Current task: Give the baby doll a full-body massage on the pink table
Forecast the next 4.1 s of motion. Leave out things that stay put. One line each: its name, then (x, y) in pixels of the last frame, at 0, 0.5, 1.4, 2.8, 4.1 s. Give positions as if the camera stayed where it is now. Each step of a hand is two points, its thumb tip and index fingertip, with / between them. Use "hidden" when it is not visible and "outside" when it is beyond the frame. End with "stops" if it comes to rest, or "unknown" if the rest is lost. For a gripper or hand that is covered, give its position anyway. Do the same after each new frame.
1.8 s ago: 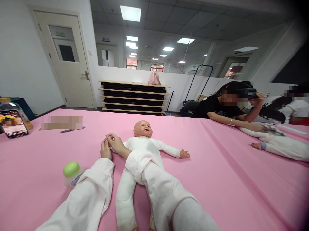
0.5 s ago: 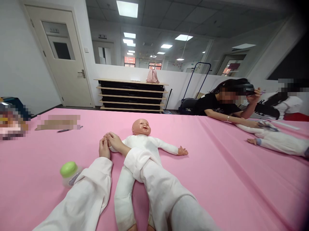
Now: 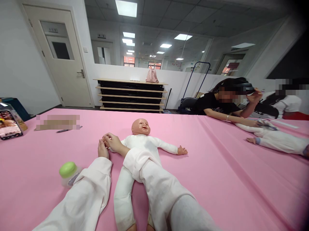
right hand: (104, 136)/(102, 138) (105, 135)/(103, 136) (103, 137)/(102, 138) (105, 134)/(103, 137) (106, 184)/(98, 180)

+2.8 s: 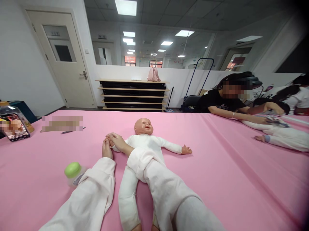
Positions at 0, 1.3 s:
left hand: (107, 138)/(110, 136) (107, 145)/(101, 139)
right hand: (109, 135)/(107, 138) (110, 185)/(103, 181)

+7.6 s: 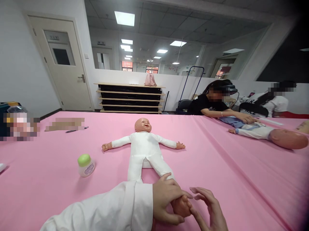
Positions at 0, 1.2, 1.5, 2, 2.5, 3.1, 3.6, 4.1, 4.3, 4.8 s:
left hand: (183, 224)/(194, 198) (189, 230)/(186, 206) (183, 222)/(187, 204) (189, 213)/(182, 205) (187, 223)/(186, 206) (187, 218)/(183, 206) (187, 212)/(184, 208) (185, 221)/(184, 208) (187, 215)/(184, 209) (186, 211)/(180, 205)
right hand: (193, 205)/(194, 190) (180, 209)/(182, 185) (191, 207)/(183, 187) (174, 207)/(179, 186) (181, 207)/(183, 189) (191, 217)/(179, 190) (179, 207)/(178, 189) (189, 209)/(178, 189) (179, 220)/(177, 188) (173, 207)/(177, 188)

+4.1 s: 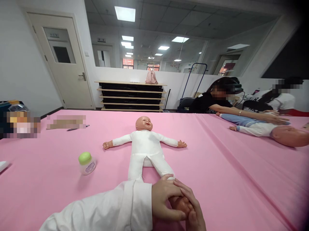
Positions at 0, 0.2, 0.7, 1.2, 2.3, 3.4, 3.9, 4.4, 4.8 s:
left hand: (187, 221)/(186, 208) (189, 216)/(186, 210) (189, 211)/(182, 205) (192, 224)/(186, 209) (189, 219)/(185, 207) (186, 204)/(186, 211) (192, 229)/(185, 211) (189, 213)/(181, 212) (187, 207)/(185, 209)
right hand: (192, 210)/(180, 189) (182, 221)/(180, 189) (174, 207)/(179, 188) (187, 208)/(179, 192) (193, 209)/(180, 190) (178, 208)/(179, 190) (191, 207)/(180, 192) (176, 212)/(176, 189) (187, 212)/(175, 190)

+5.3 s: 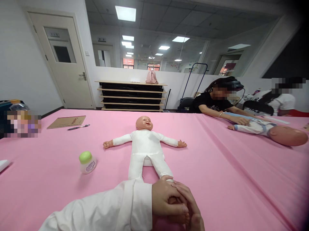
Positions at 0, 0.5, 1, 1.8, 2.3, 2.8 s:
left hand: (188, 211)/(187, 213) (183, 227)/(179, 216) (185, 220)/(182, 214) (186, 211)/(181, 213) (186, 214)/(183, 215) (180, 209)/(182, 211)
right hand: (199, 216)/(178, 188) (186, 212)/(172, 194) (182, 210)/(169, 196) (179, 207)/(168, 198) stops

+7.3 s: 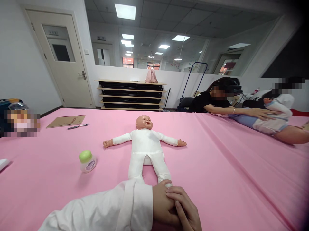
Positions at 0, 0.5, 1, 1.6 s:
left hand: (179, 203)/(182, 209) (180, 203)/(185, 208) (182, 210)/(185, 210) outside/(184, 218)
right hand: (177, 202)/(167, 198) (177, 203)/(167, 197) (178, 203)/(168, 196) (187, 181)/(178, 175)

